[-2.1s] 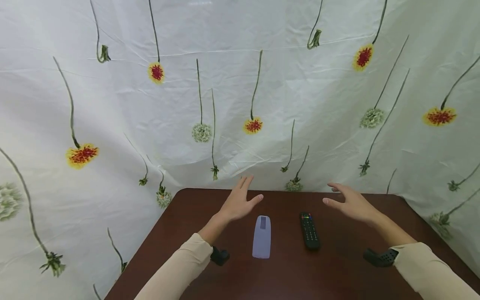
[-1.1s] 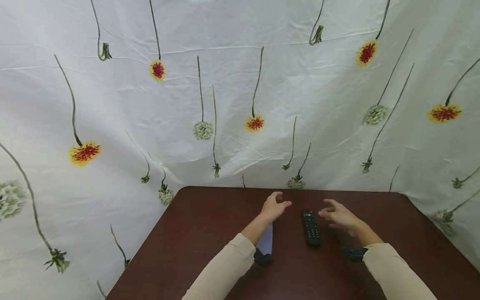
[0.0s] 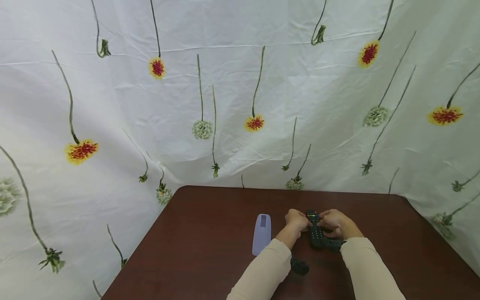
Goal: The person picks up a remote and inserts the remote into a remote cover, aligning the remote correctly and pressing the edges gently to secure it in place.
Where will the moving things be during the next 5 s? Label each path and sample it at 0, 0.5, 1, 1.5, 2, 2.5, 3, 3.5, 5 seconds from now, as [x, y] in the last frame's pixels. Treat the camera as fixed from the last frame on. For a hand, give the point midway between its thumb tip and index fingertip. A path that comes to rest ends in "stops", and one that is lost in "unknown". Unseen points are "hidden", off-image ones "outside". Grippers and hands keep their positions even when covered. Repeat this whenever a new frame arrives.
black remote control: [315, 228] [314, 226] [314, 219] [313, 213] [304, 206] [293, 197] [285, 193] [282, 191] [278, 181]
left hand: [300, 221] [300, 218] [299, 212] [299, 206] [291, 199] [280, 189] [271, 184] [269, 182] [266, 176]
right hand: [309, 220] [308, 217] [307, 211] [307, 203] [299, 195] [289, 187] [281, 181] [279, 177] [273, 174]

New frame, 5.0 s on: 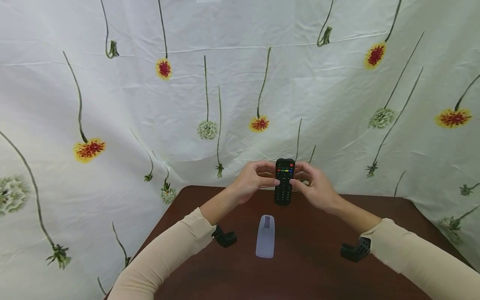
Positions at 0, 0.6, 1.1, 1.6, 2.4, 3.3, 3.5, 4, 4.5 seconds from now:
left hand: [271, 176] [271, 180] [271, 182] [271, 185] [268, 183] [272, 187] stops
right hand: [278, 175] [278, 178] [278, 182] [281, 184] [283, 185] [281, 189] [283, 186] [283, 184] [280, 183]

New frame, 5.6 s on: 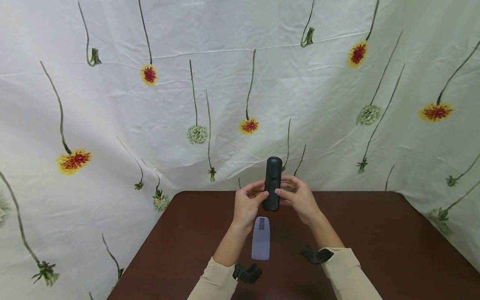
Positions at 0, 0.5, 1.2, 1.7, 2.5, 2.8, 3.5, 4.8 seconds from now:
black remote control: [272, 183] [269, 189] [268, 199] [269, 203] [268, 206] [268, 206] [269, 207] [266, 212]
left hand: [257, 187] [254, 192] [248, 209] [247, 217] [248, 221] stops
right hand: [266, 185] [263, 189] [262, 199] [264, 202] [261, 205] [260, 205] [261, 207] [259, 211]

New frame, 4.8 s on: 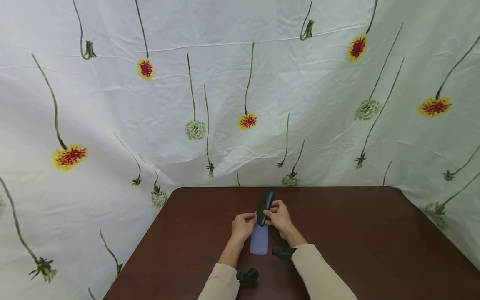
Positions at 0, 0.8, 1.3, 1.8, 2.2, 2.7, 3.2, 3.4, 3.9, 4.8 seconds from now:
black remote control: [265, 208] [270, 191] [270, 180] [274, 173] [276, 171] [279, 172] [283, 177] [282, 176] [275, 181] [277, 185]
translucent remote cover: [259, 235] [265, 224] [269, 217] [269, 213] [269, 212] [275, 210] [278, 215] [276, 214] [275, 216] [275, 218]
left hand: [246, 217] [253, 200] [255, 191] [258, 184] [259, 183] [260, 184] [264, 188] [262, 187] [261, 187] [263, 193]
right hand: [258, 207] [263, 193] [264, 181] [264, 190] [265, 198] [272, 193] [277, 184] [277, 183] [273, 186] [268, 193]

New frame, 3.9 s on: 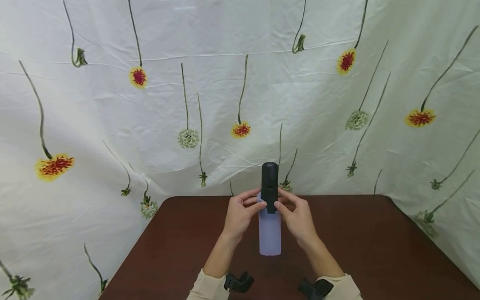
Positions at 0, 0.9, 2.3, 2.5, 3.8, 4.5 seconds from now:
black remote control: [269, 189] [271, 194] [267, 210] [267, 213] stops
translucent remote cover: [269, 226] [269, 228] [266, 198] [267, 198] [267, 194] [267, 187]
right hand: [267, 195] [261, 201] [262, 203] [263, 204] [262, 205] [266, 192]

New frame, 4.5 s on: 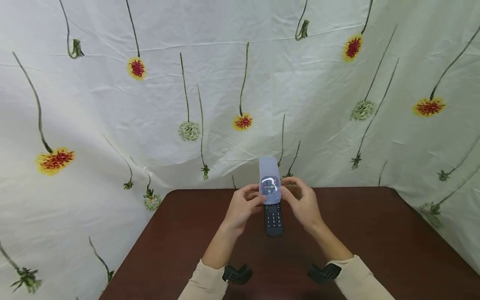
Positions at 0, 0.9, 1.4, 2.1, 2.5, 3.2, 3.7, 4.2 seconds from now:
black remote control: [272, 208] [272, 204] [267, 199] [266, 197] stops
translucent remote cover: [269, 180] [271, 176] [263, 170] [265, 168] [266, 168] stops
right hand: [269, 186] [267, 191] [257, 199] [252, 203] stops

